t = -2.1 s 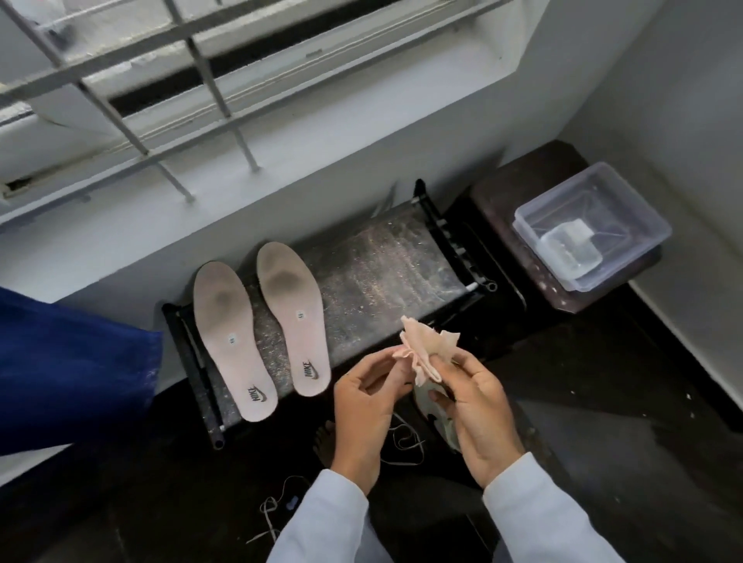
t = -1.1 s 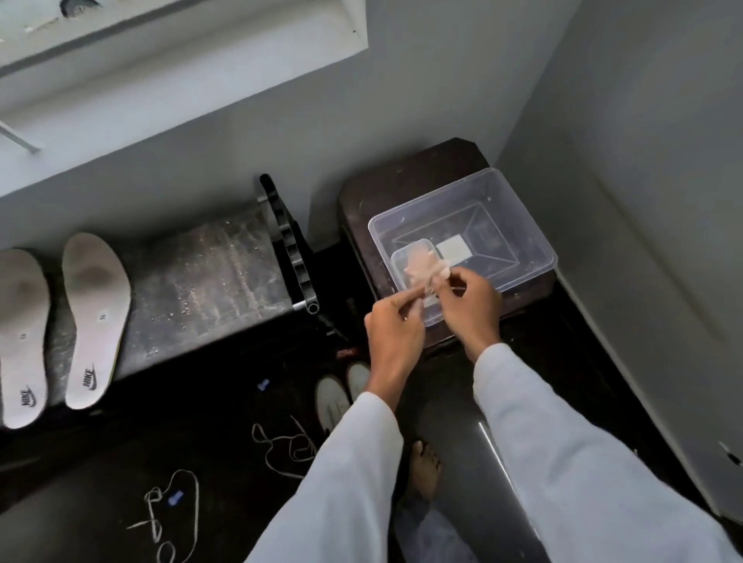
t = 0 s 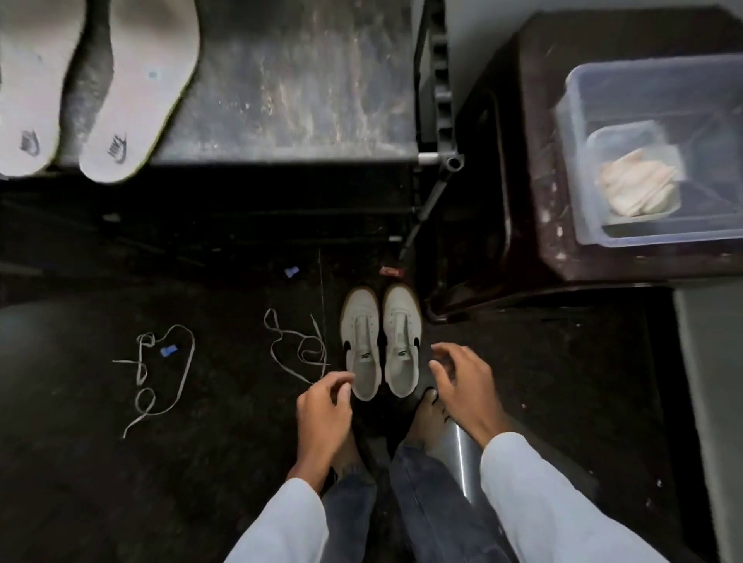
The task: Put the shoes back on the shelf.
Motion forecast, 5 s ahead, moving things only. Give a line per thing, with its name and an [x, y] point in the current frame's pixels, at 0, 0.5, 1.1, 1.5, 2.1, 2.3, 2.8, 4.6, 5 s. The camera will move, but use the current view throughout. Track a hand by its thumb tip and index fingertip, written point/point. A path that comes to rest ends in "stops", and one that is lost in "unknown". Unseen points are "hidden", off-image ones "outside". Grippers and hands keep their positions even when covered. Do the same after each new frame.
white Nike sneaker: [402, 339] [402, 339] [407, 353] [413, 392] [386, 323] [391, 171] [386, 30] hidden [404, 41]
white Nike sneaker: [361, 341] [361, 341] [361, 341] [361, 341] [361, 341] [361, 341] [361, 341] [355, 336] [343, 371]
left hand: [346, 385]/[359, 375] [388, 352]/[387, 345] [390, 367]/[393, 368] [392, 406]/[392, 414] [345, 337]/[348, 307] [335, 152]/[332, 119] outside [346, 361]/[346, 358] [333, 389]/[335, 378]
right hand: [433, 364]/[431, 349] [412, 360]/[413, 349] [424, 369]/[424, 363] [432, 413]/[435, 414] [423, 361]/[420, 363] [430, 180]/[429, 177] outside [366, 384]/[364, 341] [350, 379]/[357, 371]

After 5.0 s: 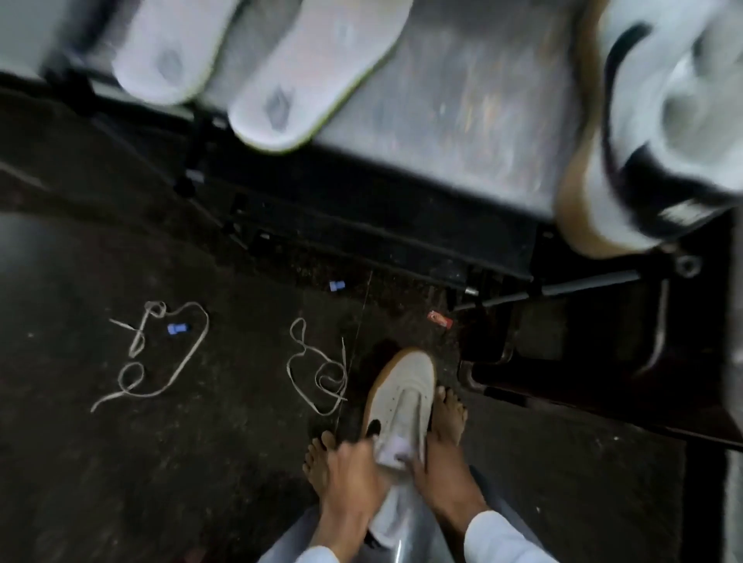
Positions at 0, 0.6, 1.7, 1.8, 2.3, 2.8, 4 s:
white Nike sneaker: [397, 435] [567, 217] [514, 18] [511, 21] [515, 34] [525, 12] [505, 53]
left hand: [383, 456]/[383, 439] [609, 331]/[658, 242] [524, 20]/outside [522, 9]/outside [511, 6]/outside [531, 44]/[473, 2] [253, 489]/[246, 443]
right hand: [405, 449]/[409, 438] outside/[666, 198] outside outside/[631, 6] [595, 14]/[613, 42] [598, 16]/[606, 20] [283, 464]/[326, 399]

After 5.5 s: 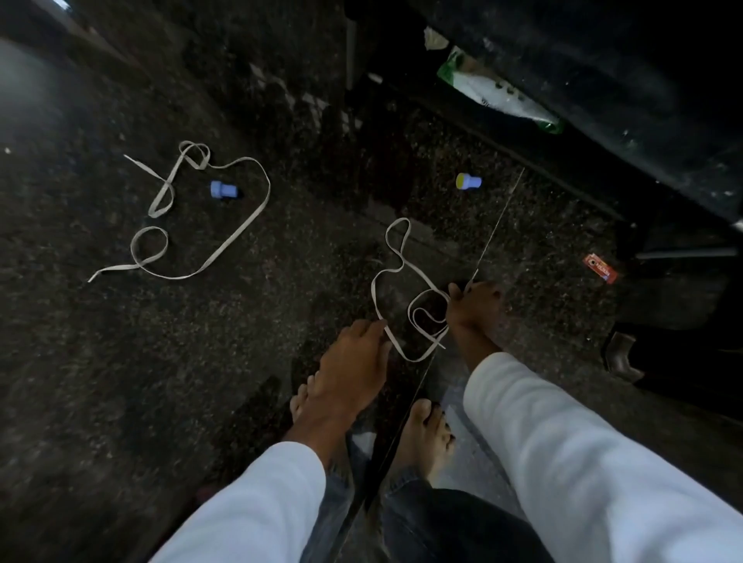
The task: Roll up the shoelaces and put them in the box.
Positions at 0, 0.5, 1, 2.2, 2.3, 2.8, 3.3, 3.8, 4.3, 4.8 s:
right hand: [455, 281]/[489, 289] [471, 295]/[476, 299] [458, 298]/[460, 301] unknown

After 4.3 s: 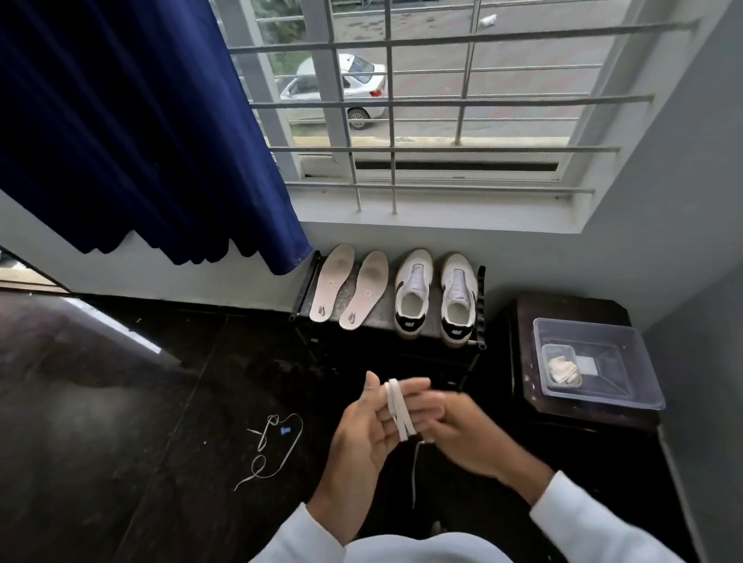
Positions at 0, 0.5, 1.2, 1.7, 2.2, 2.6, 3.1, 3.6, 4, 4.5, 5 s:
white shoelace: [399, 410] [376, 434] [349, 434] [346, 439] [329, 439] [333, 431] [313, 418] [308, 411] [381, 397] [559, 356] [612, 349]
left hand: [376, 371]/[430, 392] [352, 387]/[418, 429] [340, 388]/[399, 427] [343, 396]/[392, 433] [327, 396]/[378, 425] [311, 387]/[373, 427] [309, 389]/[355, 403] [308, 396]/[351, 402] [388, 393]/[420, 396] [560, 361]/[582, 381] [626, 355]/[632, 369]
right hand: [412, 419]/[410, 431] [378, 368]/[388, 384] [363, 396]/[367, 404] [359, 374]/[363, 396] [346, 425]/[352, 451] [357, 441]/[347, 453] [315, 443]/[326, 446] [304, 431]/[324, 422] [381, 413]/[388, 412] [554, 371]/[563, 386] [607, 378]/[617, 382]

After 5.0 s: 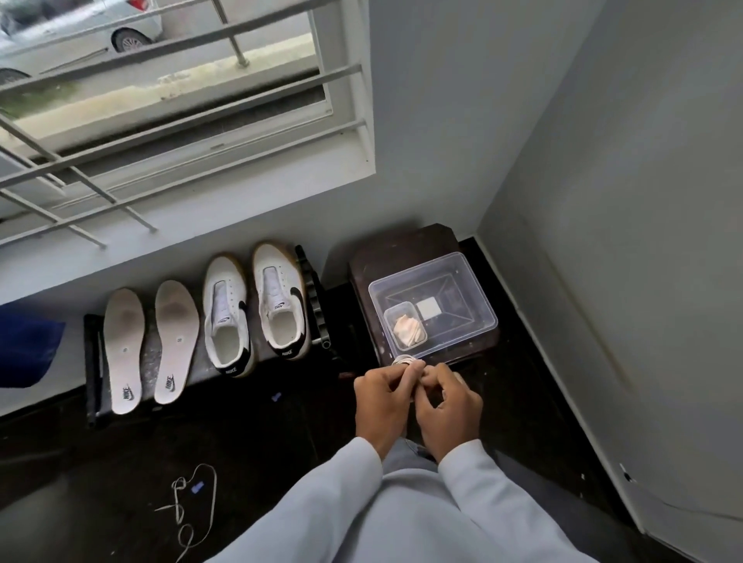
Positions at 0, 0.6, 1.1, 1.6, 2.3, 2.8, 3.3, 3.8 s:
white shoelace: [405, 363] [414, 351] [437, 314] [426, 311] [437, 315] stops
left hand: [420, 361]/[430, 375] [423, 347]/[432, 355] [389, 330]/[393, 337] [333, 398]/[341, 395] [346, 413]/[348, 402] [288, 457]/[278, 435] outside outside
right hand: [416, 384]/[423, 391] [424, 364]/[431, 371] [437, 313]/[448, 318] [421, 307]/[430, 304] [441, 323]/[448, 313] [367, 394]/[372, 365] [235, 540]/[231, 488] outside/[120, 536]

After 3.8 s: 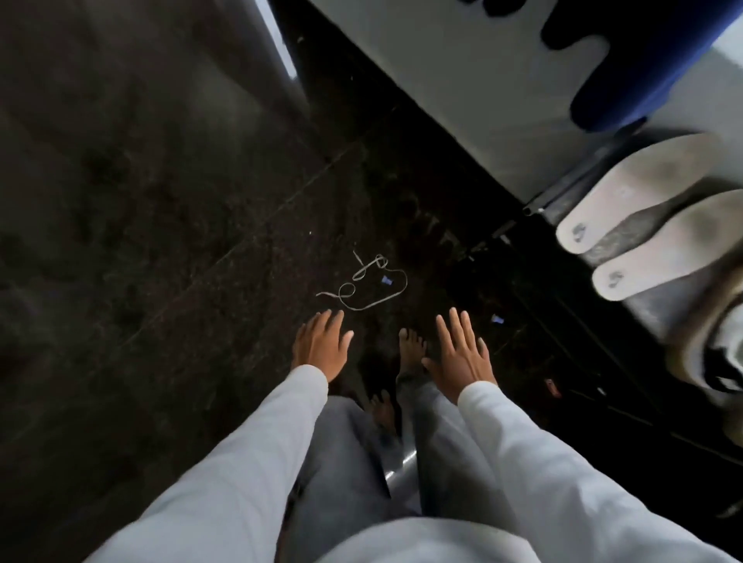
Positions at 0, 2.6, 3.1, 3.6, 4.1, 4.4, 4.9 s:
white shoelace: [366, 282] hidden hidden outside outside outside outside

